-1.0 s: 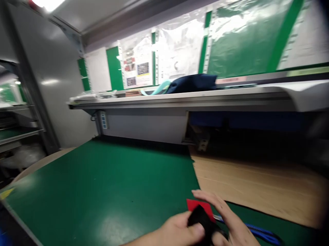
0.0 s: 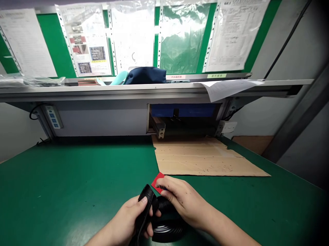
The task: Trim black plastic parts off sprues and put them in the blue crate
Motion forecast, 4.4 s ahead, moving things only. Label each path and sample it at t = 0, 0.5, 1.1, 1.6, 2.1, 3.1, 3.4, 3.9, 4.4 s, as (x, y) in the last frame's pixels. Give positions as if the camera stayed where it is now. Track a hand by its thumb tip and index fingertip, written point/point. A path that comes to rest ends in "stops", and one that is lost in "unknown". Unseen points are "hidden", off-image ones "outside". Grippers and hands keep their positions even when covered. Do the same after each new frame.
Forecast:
blue utility knife: (180, 172) (178, 177) (177, 186) (176, 188) (177, 191) (174, 189) (174, 196) stops
left hand: (147, 195)/(152, 211) (151, 198)/(152, 216) (154, 202)/(157, 219) (152, 203)/(158, 218) (154, 204)/(157, 223) (150, 199)/(149, 216) (151, 199)/(155, 214) (149, 198)/(152, 213) (148, 198)/(149, 212)
right hand: (162, 189)/(157, 190) (163, 192)/(160, 194) (158, 211)/(154, 191) (154, 212)/(156, 195) (149, 210)/(162, 201) (155, 199)/(159, 194) (158, 199)/(154, 201) (154, 202)/(160, 204) (155, 201)/(157, 199)

